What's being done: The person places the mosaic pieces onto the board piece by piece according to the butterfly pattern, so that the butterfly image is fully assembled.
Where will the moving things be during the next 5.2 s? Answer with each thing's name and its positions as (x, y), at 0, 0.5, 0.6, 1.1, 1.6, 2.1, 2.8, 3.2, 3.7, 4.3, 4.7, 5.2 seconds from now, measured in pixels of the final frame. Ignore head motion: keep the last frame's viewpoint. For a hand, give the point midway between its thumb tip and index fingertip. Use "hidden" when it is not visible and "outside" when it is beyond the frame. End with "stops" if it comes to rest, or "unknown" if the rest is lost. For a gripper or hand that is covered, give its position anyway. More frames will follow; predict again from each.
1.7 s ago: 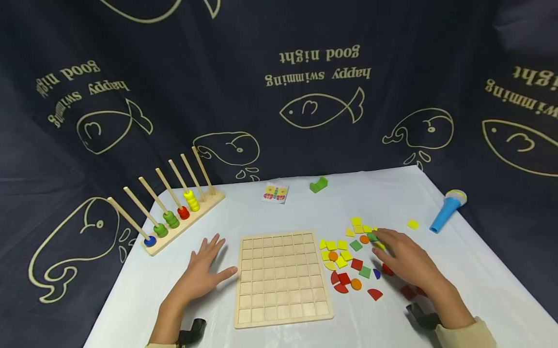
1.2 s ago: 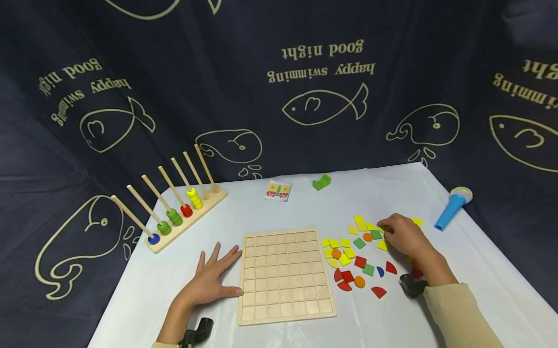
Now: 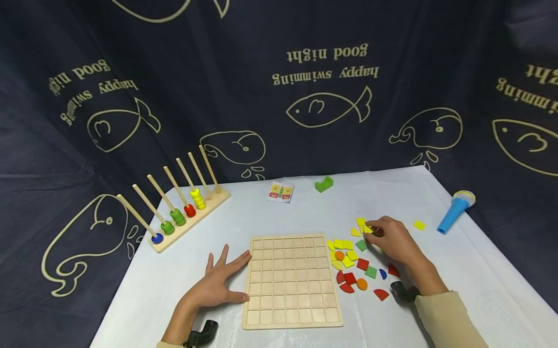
yellow quarter-circle mosaic piece: (367, 229) (350, 233) (348, 235) (338, 241) (326, 243) (313, 245) (295, 248) (285, 250) (273, 253) (260, 256) stops
left hand: (250, 277) (250, 275) (250, 271) (250, 266) stops
right hand: (367, 232) (349, 236) (347, 238) (336, 244) (324, 246) (312, 248) (294, 249) (283, 254) (270, 256) (262, 257) (258, 256) (264, 254)

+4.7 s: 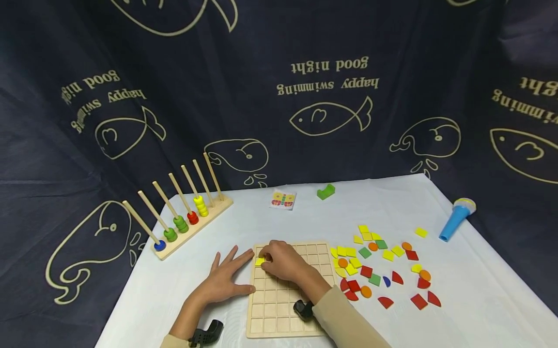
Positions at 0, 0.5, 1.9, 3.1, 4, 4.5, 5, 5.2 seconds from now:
yellow square mosaic piece: (363, 228) (363, 228) (363, 229) (344, 228) (310, 242) (294, 250) (280, 259) (277, 260)
right hand: (261, 263) (268, 260) (363, 232) (346, 230) (313, 244) (296, 251) (282, 258) (278, 260)

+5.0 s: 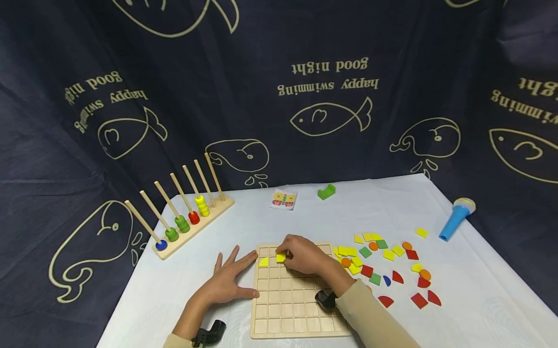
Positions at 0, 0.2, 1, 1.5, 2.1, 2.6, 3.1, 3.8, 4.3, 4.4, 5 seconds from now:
yellow quarter-circle mosaic piece: (358, 239) (358, 239) (358, 239) (358, 239) (358, 239) (358, 239) (358, 239) (357, 238) (344, 240) (341, 240) (325, 241)
right hand: (282, 258) (278, 260) (275, 263) (276, 261) (293, 252) (324, 240) (356, 237) (356, 241) (344, 243) (341, 243) (324, 243)

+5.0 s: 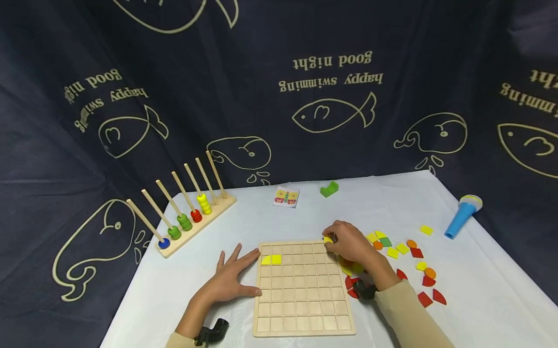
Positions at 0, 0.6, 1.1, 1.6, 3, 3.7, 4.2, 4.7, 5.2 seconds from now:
yellow quarter-circle mosaic piece: (328, 240) (311, 245) (295, 253) (286, 259) stops
right hand: (327, 242) (310, 248) (293, 256) (286, 264) (308, 250) (341, 248) (373, 246) (381, 249) (379, 251)

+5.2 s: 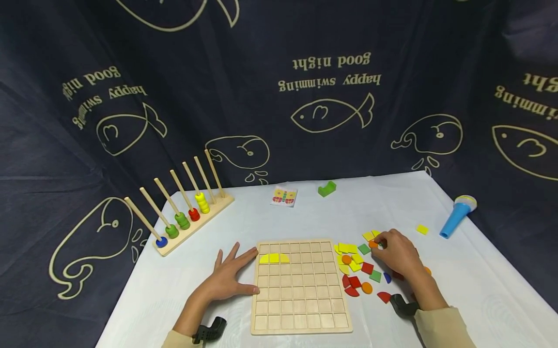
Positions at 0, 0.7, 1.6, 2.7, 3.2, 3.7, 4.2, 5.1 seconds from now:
orange round mosaic piece: (373, 244) (362, 242) (326, 246) (299, 256) stops
right hand: (376, 250) (365, 246) (329, 250) (300, 259) (296, 260) (297, 258) (308, 257) (344, 250)

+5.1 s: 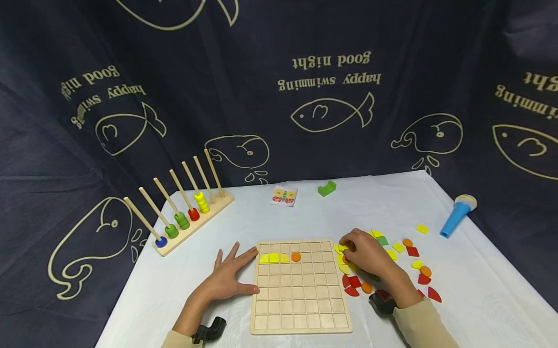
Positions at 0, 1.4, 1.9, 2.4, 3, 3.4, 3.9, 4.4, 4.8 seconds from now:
yellow quarter-circle mosaic piece: (337, 249) (337, 249) (338, 246) (338, 248) (340, 246) (330, 247) (315, 251) (308, 255) (307, 256)
right hand: (344, 250) (345, 247) (343, 249) (342, 249) (345, 250) (335, 251) (319, 255) (310, 258) (311, 260)

